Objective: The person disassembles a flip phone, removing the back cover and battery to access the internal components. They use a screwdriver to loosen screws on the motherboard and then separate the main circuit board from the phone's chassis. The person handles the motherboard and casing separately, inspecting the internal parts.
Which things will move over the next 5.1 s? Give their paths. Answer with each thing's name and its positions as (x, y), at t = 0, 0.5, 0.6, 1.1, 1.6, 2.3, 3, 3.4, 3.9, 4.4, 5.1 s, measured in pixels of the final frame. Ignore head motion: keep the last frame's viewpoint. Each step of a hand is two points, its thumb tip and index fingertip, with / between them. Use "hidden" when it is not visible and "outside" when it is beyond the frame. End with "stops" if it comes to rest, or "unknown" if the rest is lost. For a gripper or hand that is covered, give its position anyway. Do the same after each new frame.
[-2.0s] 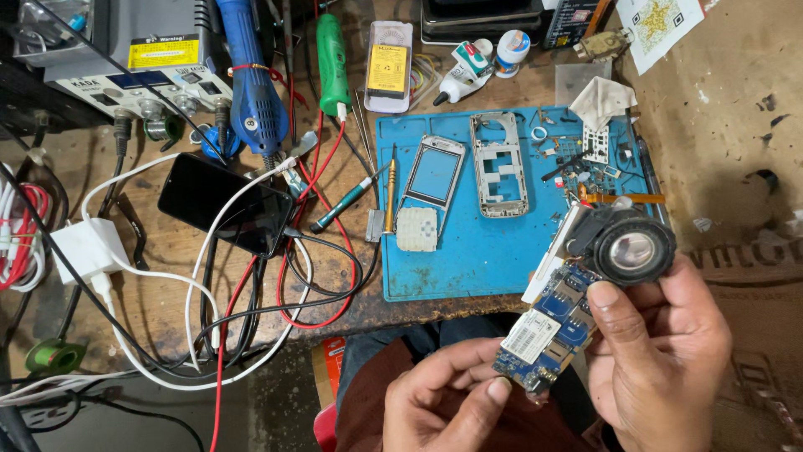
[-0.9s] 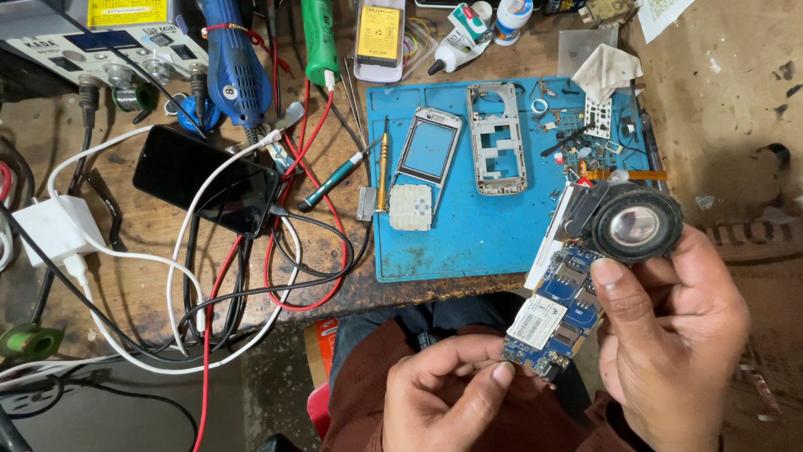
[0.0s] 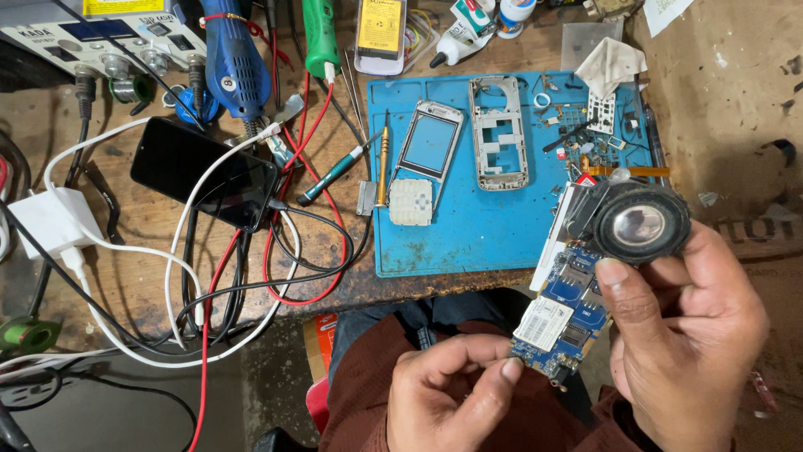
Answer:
phone circuit board with screen and speaker: (583, 282) (575, 284) (574, 284) (573, 283) (579, 280) (576, 275) (482, 297) (459, 292) (428, 268) (429, 289) (432, 277)
grey phone chassis frame: (499, 133) (499, 133) (499, 133) (499, 133) (499, 133) (499, 133) (499, 133) (499, 133) (497, 128) (578, 113) (570, 123)
left hand: (510, 368)/(516, 356) (504, 358)/(508, 359) (507, 361)/(505, 357) (503, 358)/(503, 352) (495, 358)/(518, 357) (510, 362)/(514, 351) (472, 311)/(465, 287) (441, 293)/(442, 282) (411, 269)/(415, 258) (409, 284)/(412, 276) (412, 277)/(414, 264)
right hand: (606, 265)/(633, 220) (595, 268)/(623, 226) (595, 268)/(621, 224) (596, 270)/(623, 226) (598, 261)/(623, 220) (601, 260)/(605, 227) (497, 279)/(492, 246) (498, 253)/(485, 227) (479, 166)/(524, 105) (643, 104)/(520, 107) (584, 135)/(553, 132)

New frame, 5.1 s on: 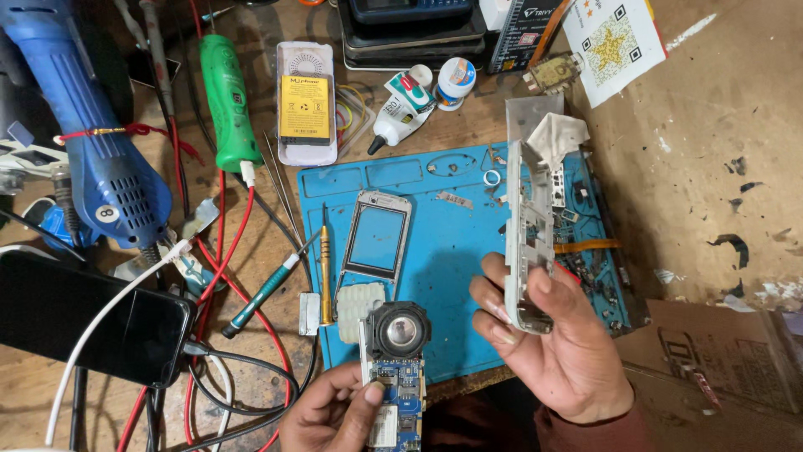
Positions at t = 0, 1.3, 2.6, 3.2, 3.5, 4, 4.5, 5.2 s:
phone circuit board with screen and speaker: (395, 383) (446, 376) (477, 348) (508, 362) (520, 403) (531, 439) outside outside
grey phone chassis frame: (529, 239) (524, 354) (503, 293) (539, 332) (554, 361) (566, 391) (578, 411) (714, 371)
left hand: (372, 388)/(373, 369) (433, 377)/(427, 376) (443, 404)/(445, 384) (495, 450)/(502, 425) outside outside outside outside
right hand: (552, 274)/(515, 262) (588, 354)/(483, 347) (526, 274)/(439, 283) (553, 294)/(452, 311) (567, 324)/(463, 340) (572, 356)/(470, 377) (607, 391)/(494, 388) outside/(603, 362)

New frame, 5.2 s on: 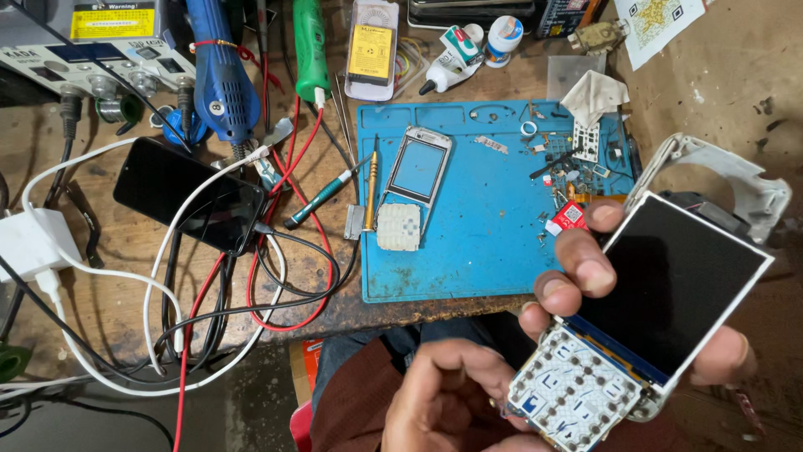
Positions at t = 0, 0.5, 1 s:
phone circuit board with screen and speaker: (630, 336) (638, 354) (640, 357)
left hand: (537, 426)/(491, 372) (520, 434)/(529, 417) (510, 438)/(538, 411)
right hand: (744, 349)/(605, 226) (747, 374)/(616, 254) (747, 382)/(620, 258)

